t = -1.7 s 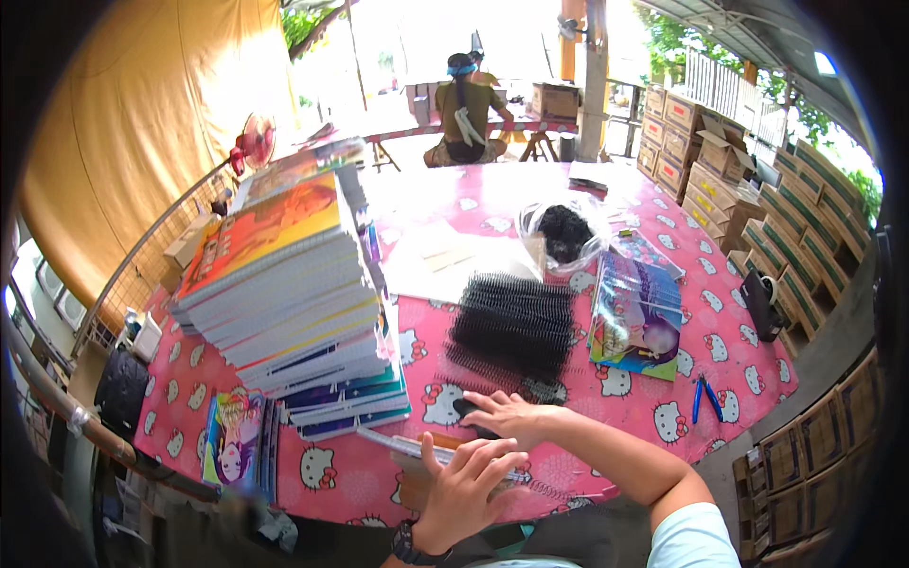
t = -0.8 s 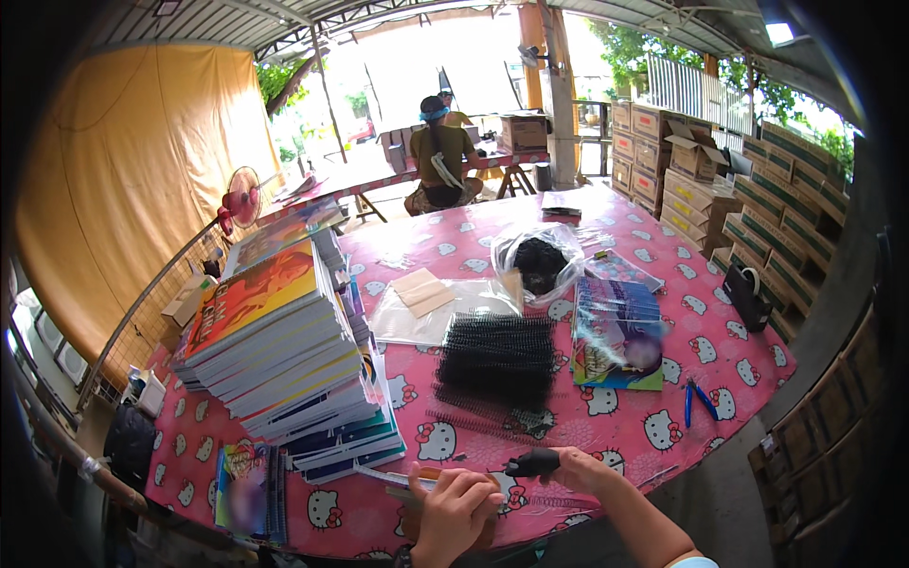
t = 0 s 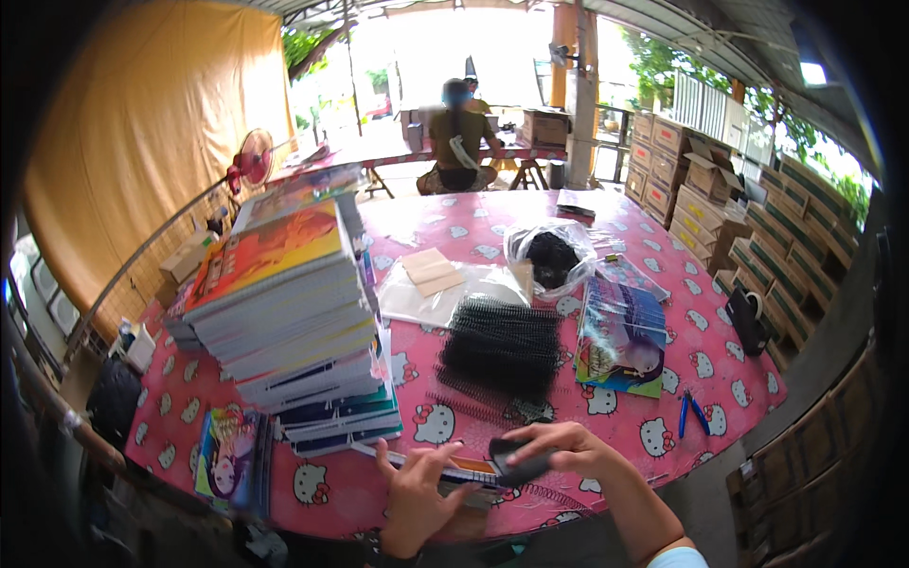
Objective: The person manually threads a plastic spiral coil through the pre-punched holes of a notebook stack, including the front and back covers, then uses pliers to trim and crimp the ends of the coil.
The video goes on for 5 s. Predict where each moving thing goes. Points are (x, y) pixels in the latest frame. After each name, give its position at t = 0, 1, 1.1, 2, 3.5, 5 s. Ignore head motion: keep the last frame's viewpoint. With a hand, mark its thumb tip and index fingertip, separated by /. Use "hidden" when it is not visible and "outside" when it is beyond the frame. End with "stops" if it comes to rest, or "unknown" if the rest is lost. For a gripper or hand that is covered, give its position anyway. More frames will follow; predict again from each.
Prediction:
black curved rubber pad: (517, 460) (459, 433) (468, 426) (437, 416) (439, 428) (439, 428)
notebook with illustrated girl cover: (433, 467) (429, 462) (428, 464) (433, 463) (458, 497) (231, 451)
black spiral coil: (537, 491) (483, 463) (496, 459) (478, 446) (474, 464) hidden
left hand: (478, 481)/(459, 441) (436, 456)/(373, 424) (434, 458)/(372, 426) (430, 454)/(382, 423) (473, 471)/(469, 455) (203, 483)/(196, 492)
right hand: (521, 469)/(504, 454) (483, 445)/(467, 434) (470, 436)/(469, 422) (441, 427)/(434, 406) (485, 475)/(486, 455) (606, 408)/(603, 402)

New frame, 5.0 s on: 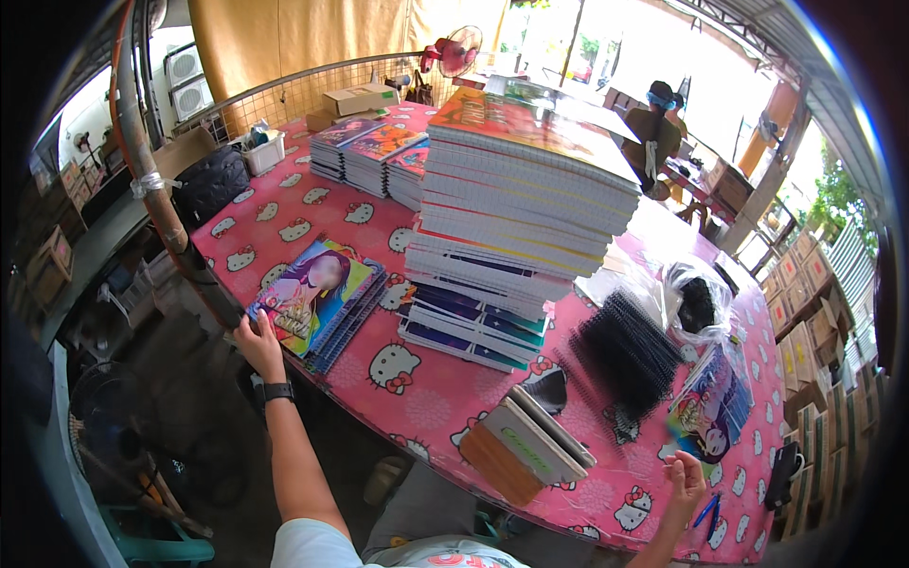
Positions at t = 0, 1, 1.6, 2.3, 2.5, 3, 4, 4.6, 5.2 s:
black curved rubber pad: (547, 390) (547, 390) (547, 390) (547, 390) (547, 390) (547, 390) (547, 390) (516, 390) (623, 479)
notebook with illustrated girl cover: (706, 423) (702, 440) (596, 433) (510, 412) (521, 418) (558, 429) (551, 423) (528, 410) (537, 427)
black spiral coil: hidden hidden hidden hidden (582, 390) (652, 367) (624, 491) (595, 493) (618, 511)
left hand: (260, 308)/(245, 312) (453, 344)/(441, 318) (556, 398)/(552, 365) (471, 360)/(476, 339) (486, 345)/(483, 320) (546, 408)/(531, 356) (595, 487)/(604, 461) (585, 475)/(583, 463) (564, 470)/(563, 450)
right hand: (679, 462)/(679, 455) (723, 454)/(724, 460) (615, 487)/(634, 473) (592, 419)/(594, 413) (573, 387)/(576, 387) (647, 390)/(653, 368) (609, 493)/(621, 459) (520, 395)/(523, 372) (631, 491)/(623, 467)

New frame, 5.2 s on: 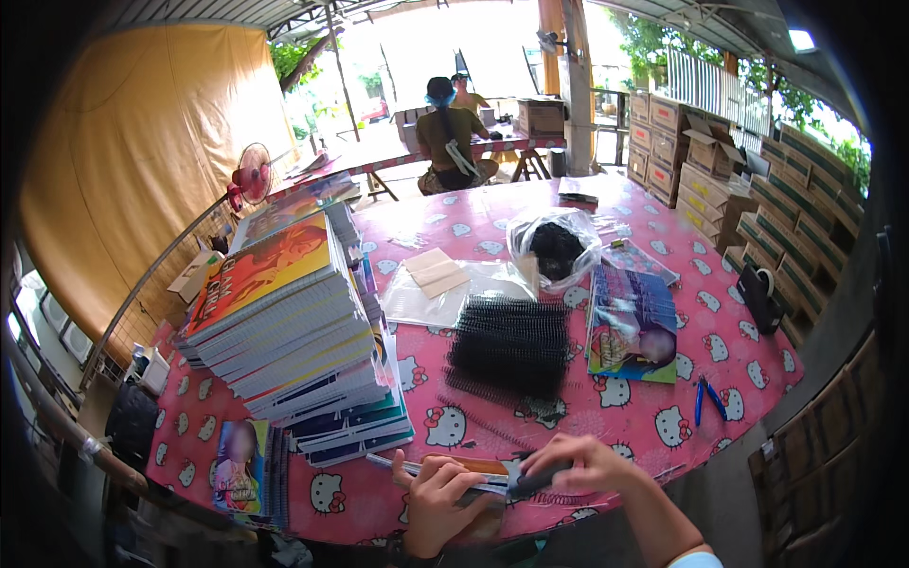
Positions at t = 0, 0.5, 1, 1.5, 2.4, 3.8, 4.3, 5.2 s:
black curved rubber pad: (537, 479) (517, 455) (488, 457) (465, 448) (429, 435) (478, 428) stops
notebook with illustrated girl cover: (443, 477) (453, 475) (458, 477) (467, 473) (481, 467) (241, 508) (248, 460) (241, 464)
black spiral coil: (565, 500) (539, 490) (535, 488) (505, 474) (484, 467) (225, 502) hidden hidden
left hand: (495, 494)/(479, 480) (495, 489)/(475, 456) (488, 489)/(448, 439) (454, 473)/(373, 445) (454, 471)/(387, 442) (152, 468)/(157, 455) (270, 413)/(254, 398) (394, 483)/(319, 438)
right hand: (562, 479)/(543, 461) (550, 475)/(520, 463) (522, 464)/(501, 449) (485, 451)/(474, 441) (454, 441)/(436, 432) (587, 412)/(598, 344) (575, 405)/(581, 394) (676, 369)/(690, 359)

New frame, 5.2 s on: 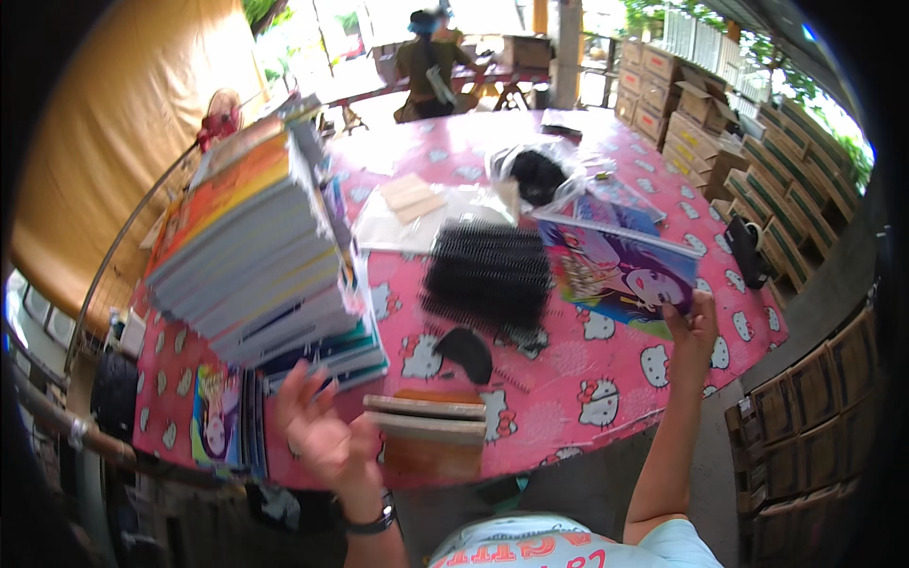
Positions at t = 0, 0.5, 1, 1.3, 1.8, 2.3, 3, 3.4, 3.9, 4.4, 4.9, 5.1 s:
notebook with illustrated girl cover: (619, 275) (433, 416) (398, 412) (417, 415) (413, 412) (416, 411) (425, 418) (421, 419) (421, 416) (440, 413) (425, 419) (425, 419)
black spiral coil: hidden hidden hidden hidden hidden (480, 327) (479, 325) (478, 331) (487, 325) (554, 374) (550, 411) (550, 425)
left hand: (365, 420)/(283, 375) (354, 412)/(347, 397) (321, 406)/(312, 379) (352, 394)/(351, 380) (361, 398)/(356, 384) (351, 406)/(361, 404) (334, 396)/(349, 399) (323, 392)/(337, 390) (321, 392)/(332, 381) (484, 429)/(484, 401) (494, 425)/(490, 418) (494, 427)/(488, 421)
right hand: (662, 304)/(677, 295) (516, 427)/(512, 411) (514, 380)/(510, 374) (483, 364)/(481, 348) (482, 344)/(481, 325) (493, 334)/(488, 320) (482, 339)/(474, 317) (463, 346)/(448, 324) (469, 343)/(457, 318) (536, 378)/(518, 353) (527, 419)/(519, 402) (527, 423)/(508, 413)

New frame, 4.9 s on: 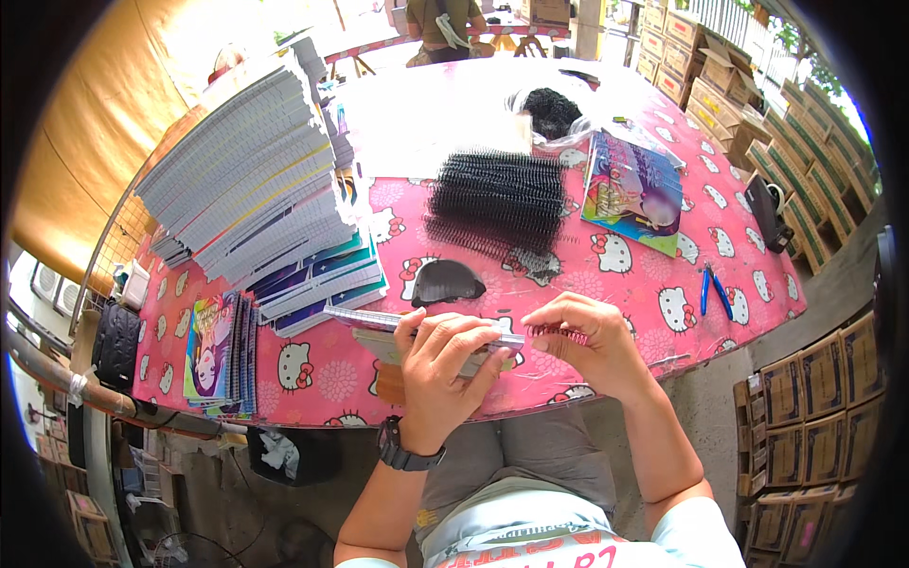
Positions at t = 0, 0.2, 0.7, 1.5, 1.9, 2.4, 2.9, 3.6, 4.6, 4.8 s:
black curved rubber pad: (447, 283) (447, 283) (447, 283) (592, 311) (578, 313) (543, 310) (540, 325) (512, 310) (450, 284) (432, 278)
notebook with illustrated girl cover: (419, 329) (419, 330) (410, 333) (417, 332) (415, 327) (408, 326) (411, 332) (413, 324) (447, 334) (444, 328)
black spiral coil: (562, 334) (561, 349) (573, 371) (580, 360) (578, 355) (570, 351) (570, 348) (538, 342) (485, 330) (486, 323)
left hand: (498, 346)/(494, 335) (499, 349)/(491, 339) (512, 373)/(513, 347) (516, 359)/(520, 343) (507, 353)/(508, 335) (501, 351)/(500, 333) (484, 354)/(463, 316) (433, 325)/(345, 280) (416, 331)/(350, 300) (416, 332)/(351, 299)
right hand: (536, 342)/(528, 320) (535, 346)/(515, 332) (501, 310)/(491, 283) (594, 320)/(606, 304) (572, 339)/(577, 302) (588, 301)/(527, 297) (569, 321)/(517, 324) (518, 309)/(496, 299) (479, 273)/(452, 284) (447, 286)/(438, 287)

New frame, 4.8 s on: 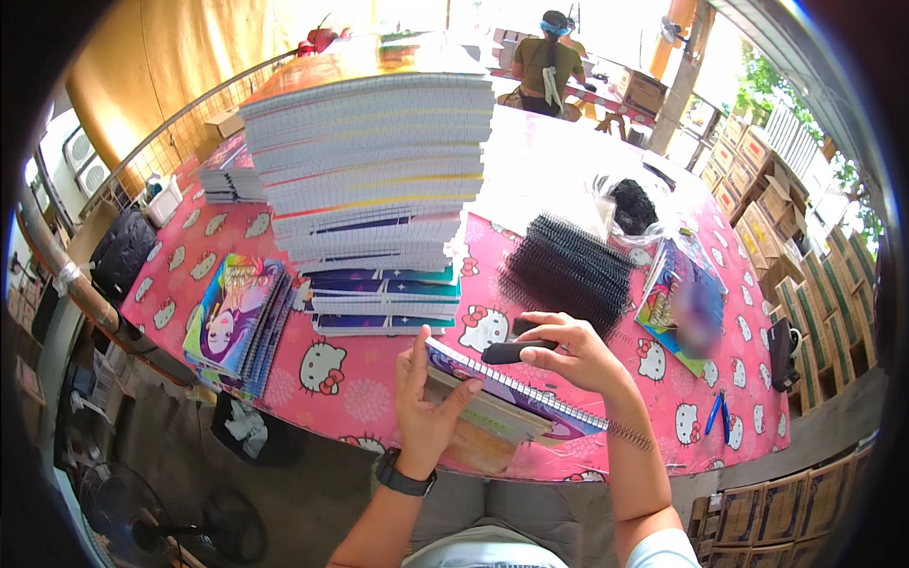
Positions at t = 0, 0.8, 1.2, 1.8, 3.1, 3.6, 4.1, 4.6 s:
notebook with illustrated girl cover: (508, 393) (518, 404) (534, 405) (458, 384) (233, 312) stops
notebook with illustrated girl cover: (677, 321) (677, 321) (677, 321) (677, 321) (682, 329) (592, 359) (438, 369) (470, 388)
black spiral coil: (557, 405) (529, 398) (555, 399) (459, 383) hidden hidden hidden hidden
left hand: (479, 389)/(423, 333) (454, 371)/(442, 337) (539, 405)/(536, 382) (373, 387)/(365, 364) (233, 338)/(192, 312) (502, 373)/(470, 311) (379, 360)/(373, 329) (412, 343)/(410, 322)
right hand: (537, 361)/(518, 354) (535, 374)/(530, 330) (556, 422)/(568, 390) (638, 421)/(683, 329) (704, 346)/(714, 351) (643, 400)/(677, 369) (558, 407)/(555, 399) (529, 323)/(538, 320)

